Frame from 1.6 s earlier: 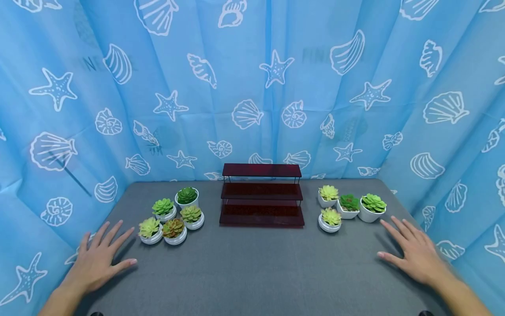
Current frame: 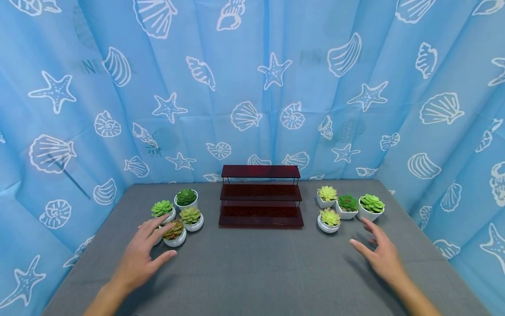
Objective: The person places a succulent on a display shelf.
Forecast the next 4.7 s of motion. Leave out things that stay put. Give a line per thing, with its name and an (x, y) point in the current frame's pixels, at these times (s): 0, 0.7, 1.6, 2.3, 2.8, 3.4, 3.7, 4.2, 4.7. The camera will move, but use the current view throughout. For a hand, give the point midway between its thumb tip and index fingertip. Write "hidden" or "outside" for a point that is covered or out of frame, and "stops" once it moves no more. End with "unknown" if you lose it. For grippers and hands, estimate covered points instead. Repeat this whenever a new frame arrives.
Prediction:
pale succulent in round ribbed pot: (329, 221) (329, 221) (329, 221) (328, 221) (329, 222) (331, 224) (330, 221) (322, 211) (314, 195)
left hand: (181, 237) (211, 228) (227, 217) (229, 210) (231, 208) (232, 209) (231, 212) stops
right hand: (360, 228) (348, 222) (339, 220) (337, 219) (337, 221) (339, 222) (338, 220) (330, 211) (322, 194)

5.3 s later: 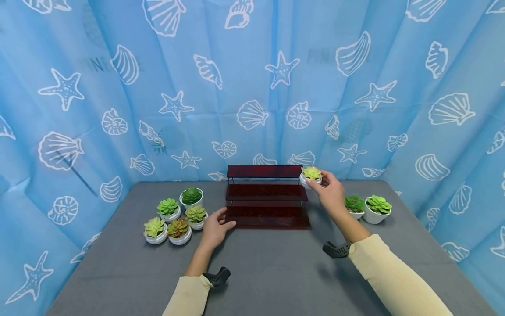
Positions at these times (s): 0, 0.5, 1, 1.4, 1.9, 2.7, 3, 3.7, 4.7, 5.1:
pale succulent in round ribbed pot: (311, 177) (302, 169) (296, 165) stops
right hand: (318, 175) (310, 166) (304, 164) (302, 163) (303, 166) (310, 180) (314, 190) (338, 213) (366, 212) (362, 210)

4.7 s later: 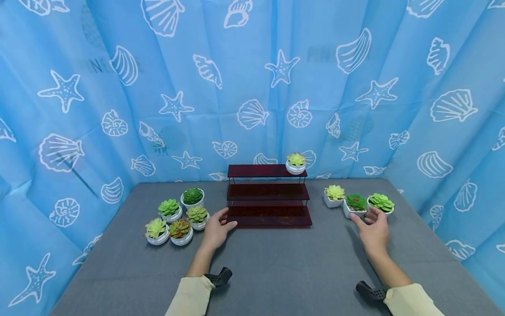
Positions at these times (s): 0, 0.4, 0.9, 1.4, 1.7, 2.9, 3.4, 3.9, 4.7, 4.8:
dark green succulent in square pot: (355, 205) (355, 205) (355, 205) (354, 209) (350, 211) (317, 192) (309, 187) (304, 186) (299, 184) (299, 184)
right hand: (368, 211) (364, 209) (364, 208) (364, 213) (361, 214) (328, 194) (319, 189) (312, 188) (306, 187) (306, 187)

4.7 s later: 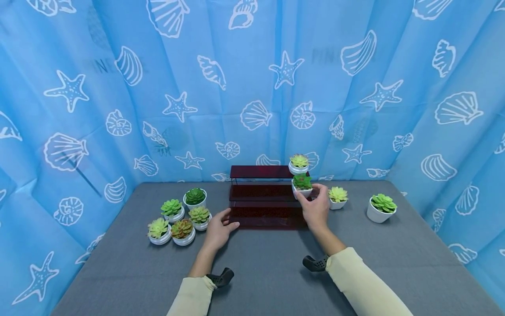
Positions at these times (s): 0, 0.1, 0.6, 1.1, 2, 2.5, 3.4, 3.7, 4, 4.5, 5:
pale succulent in square pot: (338, 197) (338, 197) (338, 197) (338, 197) (338, 197) (338, 197) (336, 198) (332, 200) (329, 203) (326, 208) (314, 210)
right hand: (309, 189) (309, 189) (308, 190) (319, 193) (349, 205) (349, 202) (344, 202) (341, 204) (338, 207) (335, 212) (324, 213)

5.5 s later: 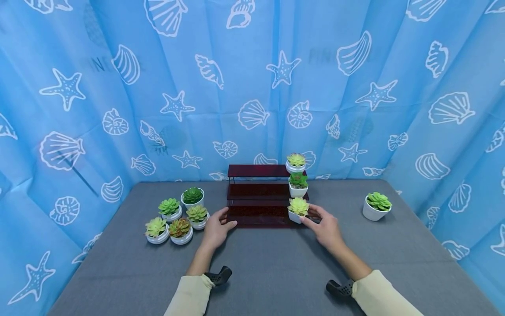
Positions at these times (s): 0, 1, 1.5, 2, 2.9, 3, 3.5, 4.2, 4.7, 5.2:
pale succulent in square pot: (298, 210) (279, 210) (275, 210) (270, 210) stops
right hand: (309, 212) (291, 211) (286, 210) (281, 209) (281, 208) (282, 208) (301, 210) (345, 201) (364, 197) (382, 197)

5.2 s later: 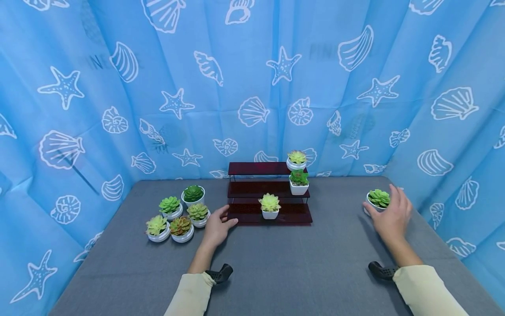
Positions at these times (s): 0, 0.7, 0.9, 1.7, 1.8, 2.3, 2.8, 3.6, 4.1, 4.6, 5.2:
green succulent in tall round pot: (378, 201) (379, 203) (379, 202) (372, 204) (370, 204) (352, 207) (333, 209) (309, 209) (304, 207) stops
right hand: (384, 194) (388, 200) (388, 201) (382, 202) (379, 202) (361, 204) (342, 206) (316, 205) (310, 203) (310, 204) (311, 208)

